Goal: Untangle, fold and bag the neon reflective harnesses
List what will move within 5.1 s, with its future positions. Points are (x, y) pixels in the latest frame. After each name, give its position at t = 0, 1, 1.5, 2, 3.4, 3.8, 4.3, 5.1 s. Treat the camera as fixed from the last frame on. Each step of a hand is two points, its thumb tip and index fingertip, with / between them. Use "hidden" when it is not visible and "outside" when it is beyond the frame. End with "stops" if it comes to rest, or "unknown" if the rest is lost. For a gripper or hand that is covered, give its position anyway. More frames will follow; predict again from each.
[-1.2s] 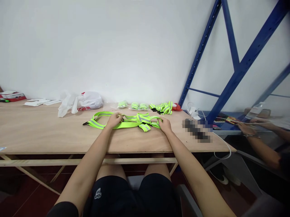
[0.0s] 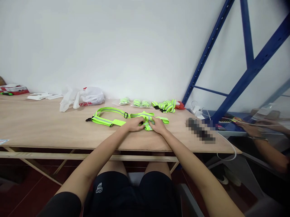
neon yellow reflective harness: (134, 119) (147, 120) (136, 115) (136, 118) (134, 119) (132, 119) (134, 119) (134, 110)
left hand: (145, 126)/(145, 124) (147, 117)/(147, 120) (129, 103)/(132, 106) (135, 103)/(136, 101) (125, 120)/(126, 120) (130, 121)/(131, 118) (133, 118)/(133, 117) (114, 106)/(118, 104)
right hand: (149, 122)/(148, 120) (162, 119)/(162, 118) (160, 120)/(158, 118) (157, 115)/(157, 119) (176, 115)/(176, 112) (171, 116)/(175, 112) (151, 120)/(150, 119) (159, 107)/(161, 109)

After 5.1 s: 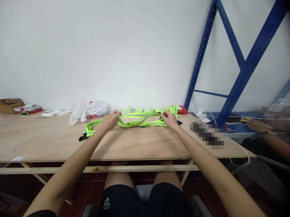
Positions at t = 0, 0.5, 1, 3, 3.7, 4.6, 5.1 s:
neon yellow reflective harness: (136, 119) (155, 123) (159, 124) (141, 117) (148, 119) (147, 110) (142, 113)
left hand: (117, 117)/(121, 115) (134, 118)/(133, 120) (138, 117)/(134, 118) (101, 93)/(93, 99) (95, 99)/(95, 102) (103, 95)/(100, 97) (98, 93)/(97, 95)
right hand: (160, 114)/(163, 116) (168, 99)/(172, 101) (176, 105)/(181, 108) (171, 108)/(168, 98) (179, 97)/(180, 103) (175, 98)/(178, 103) (171, 96)/(175, 101)

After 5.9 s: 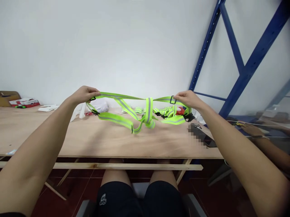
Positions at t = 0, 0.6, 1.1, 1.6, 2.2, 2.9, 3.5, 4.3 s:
neon yellow reflective harness: (144, 115) (145, 126) (143, 114) (138, 134) (136, 134) (137, 133) (139, 135) (141, 135)
left hand: (102, 95)/(100, 97) (103, 106)/(98, 108) (101, 112)/(102, 114) (95, 151)/(98, 140) (150, 157)/(151, 143) (142, 146)/(145, 145) (142, 153)/(144, 153) (139, 154)/(136, 149)
right hand: (172, 97)/(175, 101) (173, 110)/(176, 112) (175, 113)/(174, 112) (173, 149)/(172, 149) (146, 132)/(149, 133) (153, 144)/(154, 144) (159, 151)/(157, 152) (159, 151)/(161, 150)

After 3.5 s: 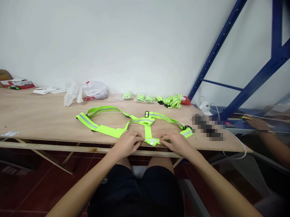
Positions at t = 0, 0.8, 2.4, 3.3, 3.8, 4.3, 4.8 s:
neon yellow reflective harness: (140, 123) (143, 123) (137, 120) (136, 121) (137, 124) (137, 128) (135, 125)
left hand: (143, 141)/(145, 142) (140, 142)/(137, 138) (109, 130)/(107, 133) (114, 124)/(108, 123) (109, 133)/(107, 135) (95, 135)/(99, 135) (94, 134)/(97, 133)
right hand: (161, 141)/(159, 141) (160, 141)/(163, 139) (168, 131)/(164, 126) (171, 127)/(173, 126) (172, 138)/(176, 139) (178, 143)/(178, 140) (179, 139)/(177, 132)

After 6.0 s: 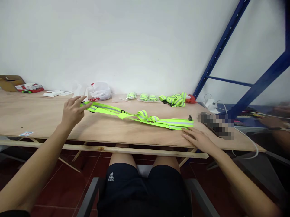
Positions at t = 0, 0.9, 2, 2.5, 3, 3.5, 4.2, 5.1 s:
neon yellow reflective harness: (138, 117) (143, 121) (148, 119) (153, 122) (151, 120) (147, 121) (144, 119) (147, 121)
left hand: (84, 109)/(93, 105) (183, 138)/(190, 138) (176, 114)/(177, 115) (180, 104)/(178, 106) (188, 114)/(191, 108) (198, 143)/(192, 130) (164, 133)/(172, 130) (149, 140)/(152, 131)
right hand: (184, 136)/(182, 131) (186, 135)/(182, 131) (188, 135)/(184, 133) (186, 132)/(181, 131) (186, 132)/(181, 132) (194, 122)/(193, 124) (188, 119)/(185, 118) (187, 121)/(190, 130)

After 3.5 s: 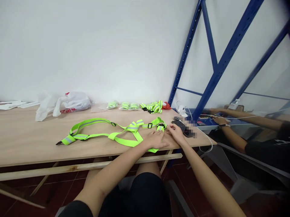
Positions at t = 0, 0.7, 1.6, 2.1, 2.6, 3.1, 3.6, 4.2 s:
left hand: (170, 145)/(166, 133) (142, 139)/(150, 136) (127, 148)/(130, 139) (110, 142)/(112, 137) (105, 141)/(105, 139) (107, 142)/(109, 135) (101, 132)/(100, 133) (87, 139)/(92, 132)
right hand: (166, 127)/(167, 128) (162, 124)/(160, 123) (161, 126)/(165, 134) (161, 127)/(164, 129) (166, 128)/(169, 130) (142, 139)/(141, 132) (144, 146)/(144, 140) (146, 144)/(146, 140)

